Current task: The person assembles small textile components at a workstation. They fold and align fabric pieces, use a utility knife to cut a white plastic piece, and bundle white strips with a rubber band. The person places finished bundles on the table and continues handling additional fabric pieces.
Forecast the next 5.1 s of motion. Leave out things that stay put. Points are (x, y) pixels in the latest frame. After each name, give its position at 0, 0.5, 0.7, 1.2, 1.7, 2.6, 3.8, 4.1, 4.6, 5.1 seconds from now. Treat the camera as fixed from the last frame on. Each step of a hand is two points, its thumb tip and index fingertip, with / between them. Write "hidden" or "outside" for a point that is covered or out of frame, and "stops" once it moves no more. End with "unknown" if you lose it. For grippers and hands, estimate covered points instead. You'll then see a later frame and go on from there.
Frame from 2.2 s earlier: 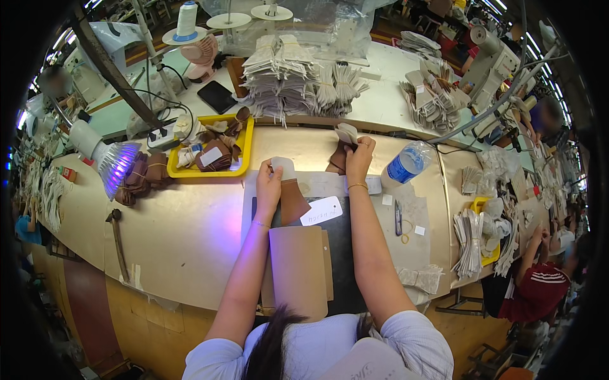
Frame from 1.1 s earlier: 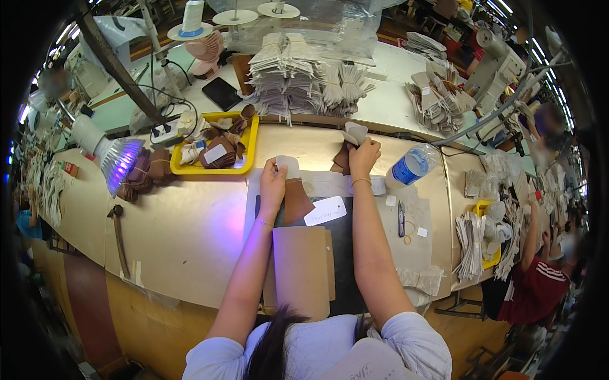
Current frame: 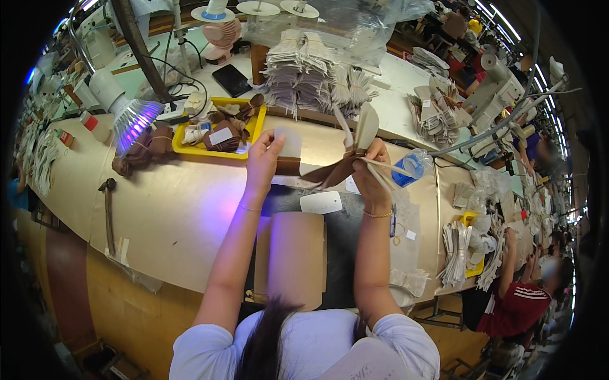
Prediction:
stack of brown and grey fabric pieces: (287, 155) (299, 143) (306, 140) (293, 135) (274, 143) (282, 147) (309, 156) (319, 173) (328, 185) (350, 202)
stack of brown and grey fabric pieces: (352, 158) (335, 177) (332, 181) (360, 161) (348, 174) (377, 183) (367, 183) (343, 202) (351, 214) (374, 222)
left hand: (282, 136)/(286, 131) (280, 120)/(292, 118) (306, 132)/(305, 123) (282, 124)/(273, 107) (259, 123)/(272, 109) (276, 127)/(276, 115) (316, 150)/(315, 135) (326, 173)/(332, 159) (342, 194)/(350, 185) (363, 208)/(371, 200)
right hand: (356, 162)/(367, 158) (325, 169)/(336, 162) (321, 170)/(333, 164) (354, 155)/(354, 144) (369, 159)/(346, 157) (378, 169)/(351, 163) (372, 175)/(360, 170) (350, 200)/(350, 186) (349, 214)/(351, 197) (361, 211)/(367, 203)

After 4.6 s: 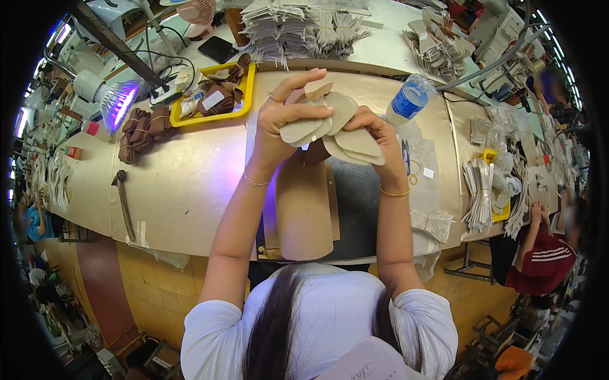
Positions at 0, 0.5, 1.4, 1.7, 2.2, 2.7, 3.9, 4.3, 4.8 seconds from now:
stack of brown and grey fabric pieces: (312, 116) (329, 131) (341, 120) (340, 118) (370, 120) (368, 132) (389, 125) (380, 124) (321, 78)
stack of brown and grey fabric pieces: (347, 146) (377, 153) (366, 146) (403, 157) (373, 144) (393, 137) (361, 152) (369, 167) (388, 149)
left hand: (330, 124)/(335, 111) (354, 135)/(360, 123) (327, 120)/(344, 104) (330, 95)/(343, 91) (349, 100)/(359, 98) (357, 107)/(367, 106) (360, 148)/(368, 104) (365, 159)/(380, 112) (307, 72)/(312, 62)
right hand: (346, 146)/(345, 128) (359, 143)/(364, 133) (367, 146)/(368, 132) (413, 167)/(411, 141) (373, 149)/(379, 127) (401, 142)/(399, 125) (366, 144)/(374, 136) (370, 151)/(380, 146) (402, 153)/(393, 133)

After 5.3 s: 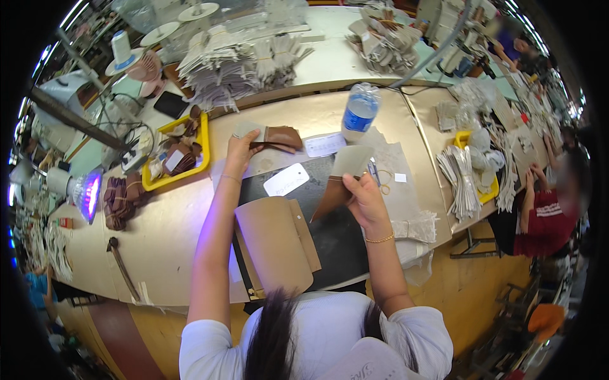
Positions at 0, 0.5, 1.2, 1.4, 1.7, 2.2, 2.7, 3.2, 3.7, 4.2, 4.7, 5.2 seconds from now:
stack of brown and grey fabric pieces: (267, 137) (257, 148) (251, 155) (253, 156) (250, 158) (244, 159) stops
stack of brown and grey fabric pieces: (343, 179) (298, 121) (242, 123) (242, 128) (238, 126) (243, 129) stops
left hand: (257, 129)/(253, 124) (236, 152)/(224, 133) (268, 163)/(258, 154) (264, 161)/(253, 153) (254, 155)/(240, 146) (235, 152)/(229, 145) (324, 198)/(323, 151) (283, 188)/(282, 161) (262, 162)/(259, 142) (270, 161)/(266, 141) (289, 190)/(283, 168) (305, 208)/(300, 189)
right hand: (346, 176)/(339, 161) (297, 110)/(295, 103) (240, 121)/(239, 115) (240, 125)/(239, 118) (236, 120)/(234, 113) (290, 178)/(284, 170) (328, 238)/(325, 232) (308, 244)/(310, 237) (432, 263)/(454, 261) (353, 228)/(366, 213) (412, 266)/(410, 257) (419, 223)/(416, 218)

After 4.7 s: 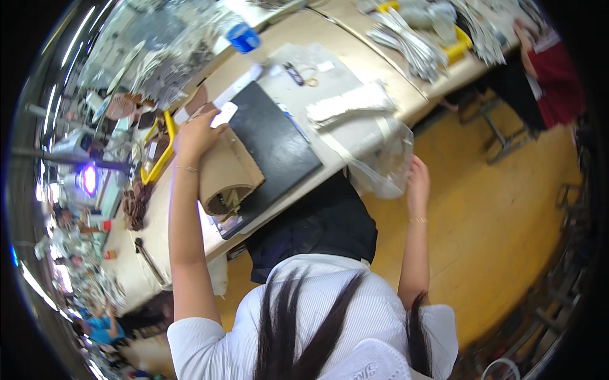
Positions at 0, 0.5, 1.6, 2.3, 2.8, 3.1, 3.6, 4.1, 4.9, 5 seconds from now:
left hand: (225, 128)/(217, 115) (236, 132)/(229, 120) (249, 130)/(241, 120) (236, 121)/(233, 122) (213, 119)/(211, 112) (199, 121)/(196, 123) (194, 124)/(193, 143) (181, 133)/(191, 143) (184, 138)/(197, 138) (183, 140)/(198, 139)
right hand: (414, 164)/(411, 156) (335, 83)/(328, 80) (200, 232)/(197, 228) (197, 226)/(191, 222) stops

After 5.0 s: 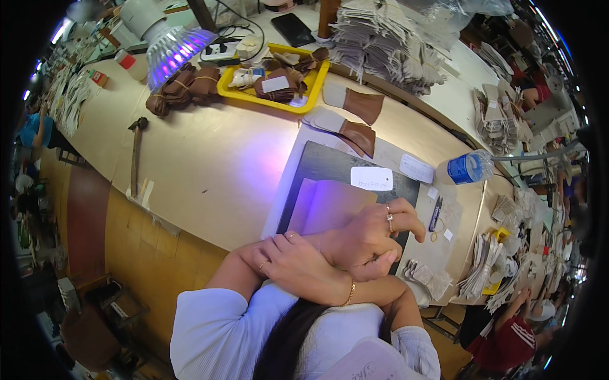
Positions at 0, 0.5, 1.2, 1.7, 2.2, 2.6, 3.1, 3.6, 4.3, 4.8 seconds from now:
left hand: (389, 258)/(388, 256) (386, 258)/(385, 255) (397, 255)/(388, 252) (406, 232)/(393, 234) (391, 243)/(391, 229) (389, 237)/(389, 223) (387, 231)/(388, 217) (383, 212)/(384, 199) (408, 262)/(414, 245) (416, 282)/(423, 266)
right hand: (270, 261)/(265, 251) (268, 261)/(264, 252) (268, 261)/(265, 253) (259, 262)/(258, 252) (247, 254)/(247, 246) (244, 288)/(236, 281) (363, 293)/(357, 285) (415, 306)/(427, 306) (384, 242)/(384, 231) (381, 230)/(373, 217)

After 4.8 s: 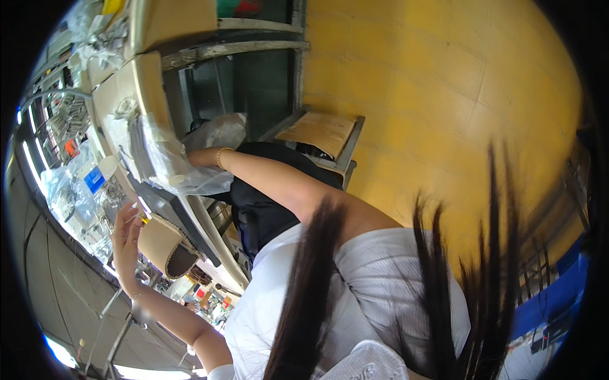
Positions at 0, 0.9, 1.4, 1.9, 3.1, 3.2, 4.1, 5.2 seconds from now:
left hand: (136, 219)/(133, 203) (141, 246)/(135, 243) (158, 238)/(154, 237) (156, 267)/(153, 260) (180, 260)/(174, 260) (168, 264)/(161, 264) (156, 249)/(158, 250) (166, 241)/(167, 239)
right hand: (182, 167)/(184, 171) (231, 97)/(235, 99) outside (140, 268)/(130, 270) (205, 262)/(207, 262) (205, 264)/(211, 263) (202, 261)/(203, 259) (203, 259)/(202, 258)

